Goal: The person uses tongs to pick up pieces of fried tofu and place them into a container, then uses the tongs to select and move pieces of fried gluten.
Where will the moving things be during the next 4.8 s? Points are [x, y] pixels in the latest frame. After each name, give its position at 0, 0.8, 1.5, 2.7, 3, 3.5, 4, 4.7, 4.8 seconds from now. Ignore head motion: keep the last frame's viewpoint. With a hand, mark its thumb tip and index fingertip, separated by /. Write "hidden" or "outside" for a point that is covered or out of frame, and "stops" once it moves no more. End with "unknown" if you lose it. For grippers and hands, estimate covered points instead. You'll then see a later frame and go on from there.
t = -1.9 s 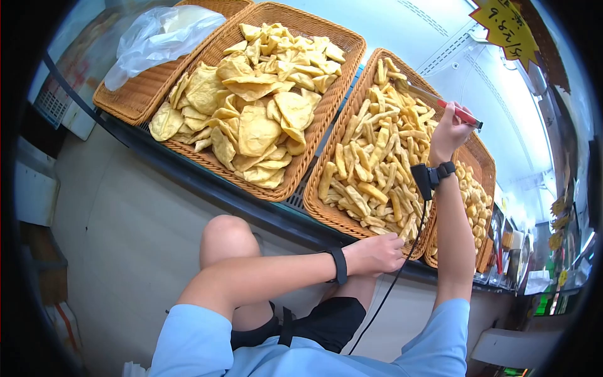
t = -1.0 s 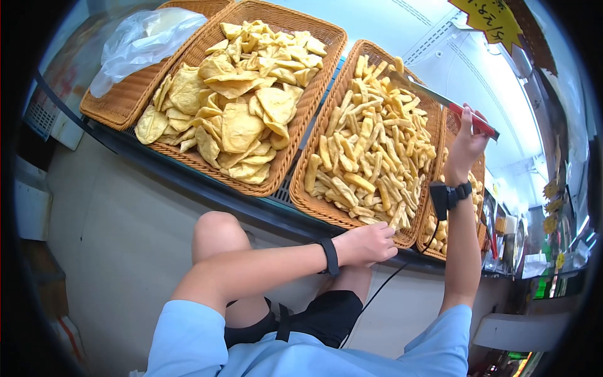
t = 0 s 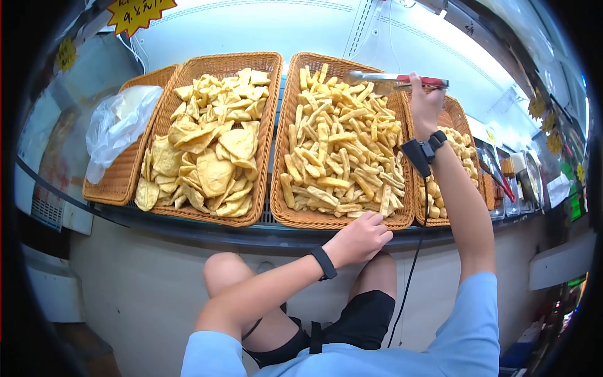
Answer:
metal tongs with red handles: [399, 79] [386, 81] [431, 83] [439, 179] [430, 193] [442, 161] [435, 150] [432, 155] [433, 155]
flat wide fried tofu piece: hidden hidden hidden [378, 168] [378, 168] [379, 158] stops
fried tofu stick: hidden [348, 81] [382, 78] hidden hidden hidden hidden hidden hidden
right hand: [411, 73]/[425, 81] [394, 75]/[407, 81] [455, 87]/[455, 90] [440, 198]/[455, 170] [432, 205]/[445, 187] [474, 161]/[477, 149] [476, 152]/[467, 148] [471, 153]/[464, 149] [471, 153]/[464, 149]

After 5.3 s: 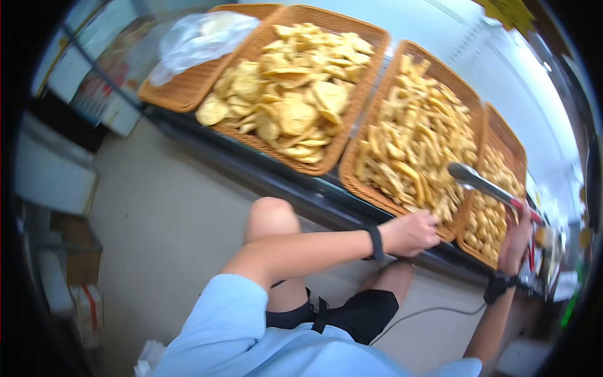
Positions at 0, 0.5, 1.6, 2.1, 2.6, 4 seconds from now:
metal tongs with red handles: [497, 193] [520, 199] [536, 153] [513, 129] [493, 112] [542, 160]
left hand: [425, 244]/[423, 241] [476, 261]/[462, 259] unknown
right hand: [527, 206]/[522, 199] [544, 212]/[545, 206] [555, 169]/[558, 169] unknown

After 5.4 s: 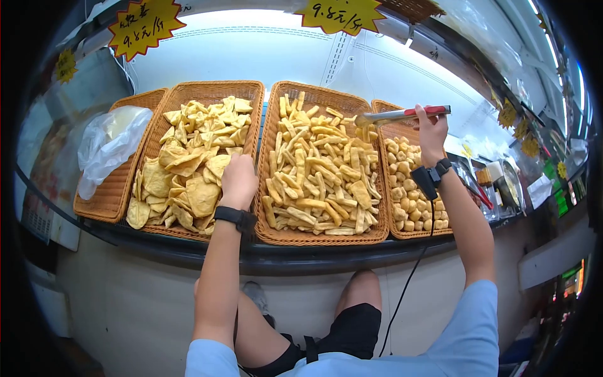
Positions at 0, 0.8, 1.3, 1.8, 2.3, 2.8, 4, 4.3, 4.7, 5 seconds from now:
metal tongs with red handles: [403, 114] [412, 123] [367, 104] [351, 102] [366, 110] [383, 127] [359, 108] [360, 109] [366, 103] [380, 94]
fried tofu stick: hidden hidden hidden hidden hidden hidden [322, 113] [323, 113] [321, 107] [322, 99]
right hand: [419, 105]/[424, 109] [440, 120]/[446, 116] [384, 97]/[393, 102] [359, 94]/[373, 100] [377, 101]/[384, 105] [405, 115]/[409, 112] [368, 103]/[381, 99] [370, 105]/[379, 102] [382, 98]/[388, 101] [403, 91]/[408, 93]

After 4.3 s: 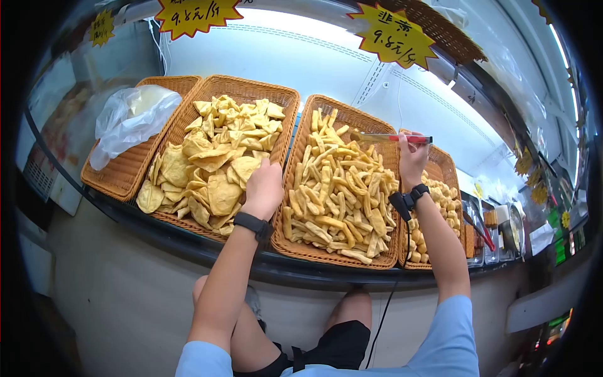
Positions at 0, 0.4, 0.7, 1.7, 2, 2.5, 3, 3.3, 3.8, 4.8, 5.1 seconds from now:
metal tongs with red handles: [392, 138] [399, 133] [415, 128] [408, 149] [407, 150] [402, 155] [379, 120] [359, 117] [357, 121] [352, 122] [365, 121]
fried tofu stick: [355, 135] [355, 129] [360, 122] hidden hidden hidden hidden hidden hidden hidden hidden
right hand: [402, 136]/[410, 134] [415, 131]/[420, 135] [438, 129]/[441, 131] [422, 143]/[430, 148] [416, 144]/[423, 146] [427, 149]/[431, 146] [394, 118]/[405, 119] [375, 116]/[385, 121] [373, 118]/[383, 120] [358, 119]/[370, 117] [378, 117]/[389, 118]

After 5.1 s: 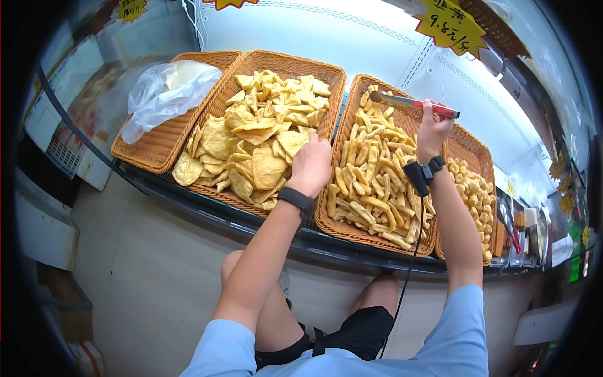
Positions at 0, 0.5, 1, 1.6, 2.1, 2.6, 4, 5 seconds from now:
metal tongs with red handles: [415, 104] [438, 121] [443, 125] [407, 101] [400, 101] [402, 107] [458, 119] [421, 111]
fried tofu stick: hidden hidden hidden hidden hidden [370, 102] [403, 101] hidden
right hand: [428, 101]/[438, 104] [467, 124]/[468, 124] [477, 127]/[479, 125] [419, 97]/[433, 105] [407, 97]/[418, 103] [405, 102]/[417, 105] [485, 121]/[490, 123] [427, 106]/[437, 111]

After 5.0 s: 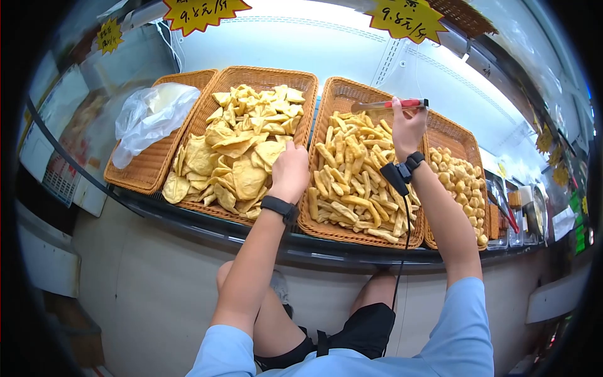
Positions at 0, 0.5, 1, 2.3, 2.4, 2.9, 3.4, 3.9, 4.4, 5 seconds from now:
metal tongs with red handles: [390, 106] [396, 105] [444, 107] [413, 116] [419, 118] [497, 181] [479, 289] [472, 284] [451, 266] [302, 170]
fried tofu stick: [359, 112] [357, 107] [384, 95] hidden hidden hidden hidden hidden hidden hidden
right hand: [396, 99]/[407, 103] [406, 99]/[414, 104] [469, 109]/[475, 111] [417, 109]/[428, 113] [424, 112]/[434, 116] [520, 201]/[520, 193] [473, 306]/[494, 297] [479, 304]/[490, 294] [461, 295]/[479, 276] [317, 206]/[368, 185]

